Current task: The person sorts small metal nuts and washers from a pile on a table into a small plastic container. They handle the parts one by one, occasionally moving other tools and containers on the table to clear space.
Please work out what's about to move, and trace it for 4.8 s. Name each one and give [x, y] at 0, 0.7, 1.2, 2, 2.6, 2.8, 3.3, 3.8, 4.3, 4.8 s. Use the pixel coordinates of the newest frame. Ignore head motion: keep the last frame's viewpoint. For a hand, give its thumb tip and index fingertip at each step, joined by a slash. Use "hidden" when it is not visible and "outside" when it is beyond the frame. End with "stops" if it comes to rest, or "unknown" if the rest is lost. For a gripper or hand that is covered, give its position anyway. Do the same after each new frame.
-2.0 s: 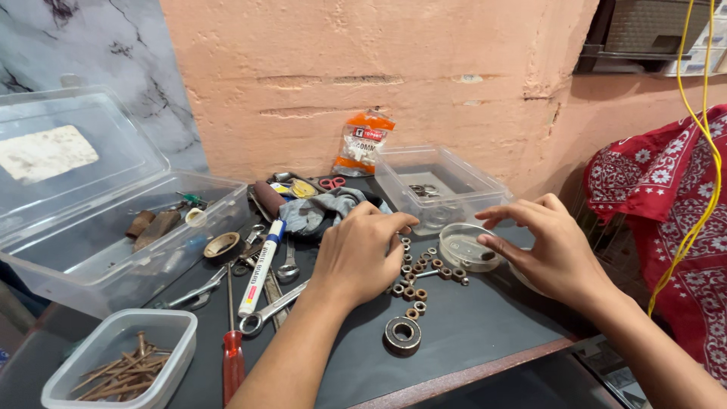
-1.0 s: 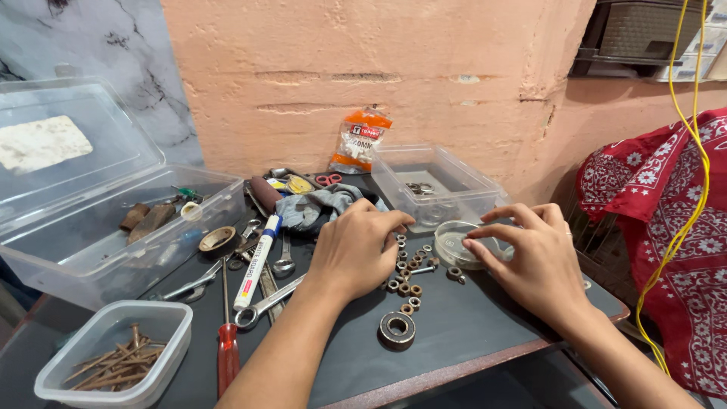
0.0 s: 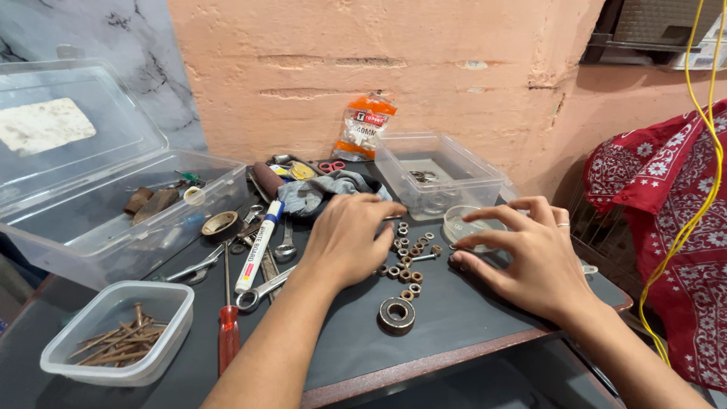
steel hex nut: [454, 260] [481, 217] [470, 237] hidden hidden hidden hidden hidden hidden hidden
steel hex nut: hidden hidden hidden [446, 245] [470, 224] [474, 236] hidden hidden hidden hidden
dark hex nut: hidden hidden hidden hidden hidden hidden [392, 247] [448, 243] [464, 234] [482, 218]
left hand: [392, 227]/[401, 213] [399, 243]/[397, 228] [391, 244]/[393, 236] [436, 246]/[439, 241] [419, 223]/[419, 225] [398, 242]/[404, 235] [402, 259]/[402, 247] [444, 251]/[429, 240] [432, 241]/[433, 230] [407, 242]/[411, 233]
right hand: [462, 263]/[464, 250] [487, 226]/[490, 208] [487, 232]/[476, 212] [457, 263]/[450, 230] [475, 233]/[479, 215] [480, 227]/[482, 205] [483, 232]/[473, 213] [450, 262]/[447, 229] [468, 247]/[473, 223] [488, 225]/[490, 208]

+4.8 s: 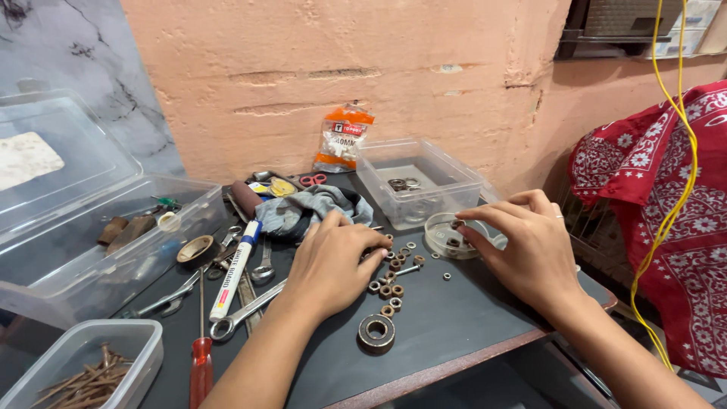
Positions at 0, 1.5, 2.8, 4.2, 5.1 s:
left hand: [384, 255]/[388, 244] [384, 216]/[387, 202] [446, 227]/[420, 201] [428, 232]/[417, 213] [377, 257]/[375, 245]
right hand: [464, 231]/[464, 213] [447, 243]/[450, 219] [453, 245]/[441, 213] [443, 251]/[435, 223] [484, 221]/[466, 195]

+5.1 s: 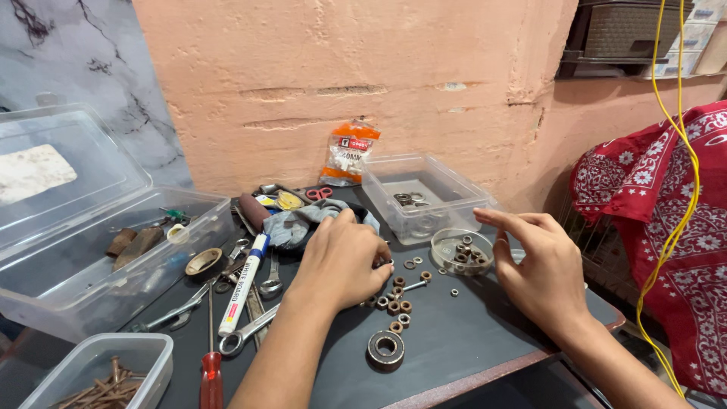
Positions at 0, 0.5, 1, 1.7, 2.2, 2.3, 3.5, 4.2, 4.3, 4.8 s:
left hand: [389, 272]/[387, 259] [427, 253]/[417, 235] [426, 234]/[415, 227] [397, 242]/[398, 230] [385, 259]/[368, 247] [388, 271]/[371, 257] [431, 240]/[416, 197] [381, 282]/[385, 265] [383, 278]/[382, 264] [430, 240]/[420, 222]
right hand: [497, 238]/[480, 211] [458, 270]/[445, 237] [464, 250]/[470, 223] [481, 259]/[469, 241] [472, 256]/[472, 238] [471, 256]/[473, 238] [469, 249]/[472, 227] [484, 235]/[481, 218] [488, 238]/[481, 217] [441, 258]/[442, 224]

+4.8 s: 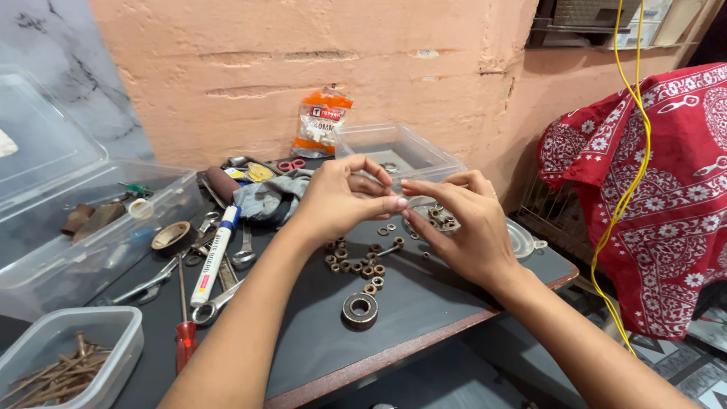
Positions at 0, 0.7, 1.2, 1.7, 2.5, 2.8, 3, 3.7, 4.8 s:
small metal nut: [402, 197] [437, 191] hidden hidden hidden hidden hidden hidden hidden
small metal nut: hidden hidden hidden [345, 237] [440, 192] hidden hidden hidden hidden
small metal nut: hidden hidden hidden hidden hidden hidden hidden [345, 241] [431, 197]
left hand: [398, 202]/[389, 186] [342, 225]/[338, 211] [340, 237]/[343, 226] [338, 242]/[347, 231] [383, 211]/[378, 191] [344, 241]/[338, 229] [346, 252]/[343, 235] [344, 247]/[340, 230] [382, 205]/[386, 187]
right hand: [409, 218]/[409, 184] [437, 199]/[441, 185] [445, 201]/[440, 187] [443, 204]/[439, 187] [431, 206]/[440, 181] [449, 205]/[453, 199] [434, 221]/[428, 207] [444, 217]/[427, 205] [431, 205]/[438, 189]

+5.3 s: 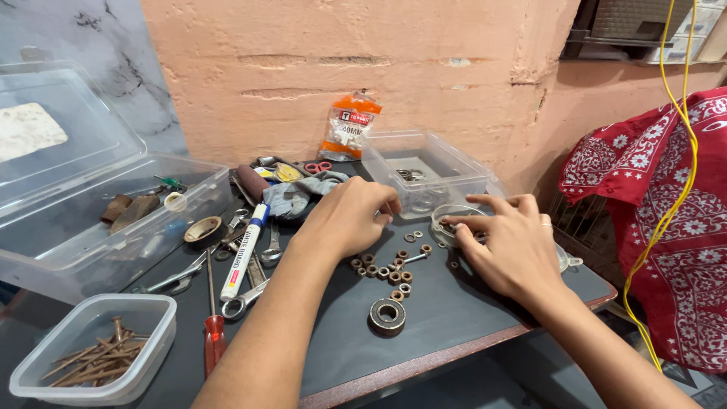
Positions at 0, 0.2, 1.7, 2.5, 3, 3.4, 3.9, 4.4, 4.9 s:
rusty hex nut: hidden hidden [387, 246] [464, 203] hidden hidden hidden hidden hidden
left hand: [384, 219]/[395, 210] [378, 217]/[394, 210] [386, 245]/[391, 228] [412, 207]/[414, 181] [371, 224]/[384, 213] [368, 253]/[371, 236] [359, 248]/[365, 233] [379, 239]/[381, 228] [426, 213]/[421, 204]
right hand: [462, 229]/[460, 221] [484, 222]/[471, 212] [480, 222]/[465, 211] [462, 212]/[471, 193] [489, 213]/[473, 210] [475, 231]/[455, 225] [488, 223]/[463, 209] [482, 222]/[463, 207] [448, 235]/[436, 204]

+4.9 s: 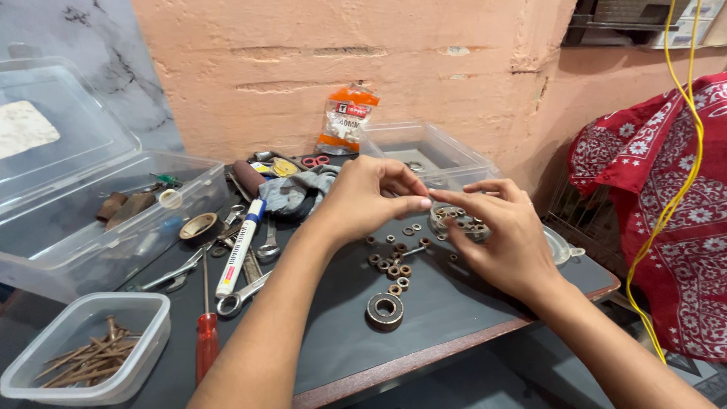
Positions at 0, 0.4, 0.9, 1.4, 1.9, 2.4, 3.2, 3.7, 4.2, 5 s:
small metal nut: [429, 198] [443, 206] hidden hidden hidden hidden hidden hidden hidden hidden
rusty hex nut: [370, 240] [374, 240] [378, 240] [439, 214] [462, 201] [471, 197] hidden hidden hidden hidden
left hand: [426, 205]/[422, 196] [431, 209]/[423, 196] [373, 249]/[385, 231] [431, 221]/[435, 182] [426, 191]/[416, 154] [408, 179]/[412, 156] [403, 181]/[413, 161] [400, 184]/[410, 167] [402, 226]/[419, 208] [385, 241]/[395, 222]
right hand: [449, 227]/[436, 196] [449, 221]/[453, 200] [483, 206]/[481, 176] [446, 229]/[441, 198] [464, 210]/[477, 200] [475, 197]/[481, 197] [496, 195]/[489, 183] [475, 212]/[463, 185] [460, 217]/[467, 215] [470, 214]/[466, 206]

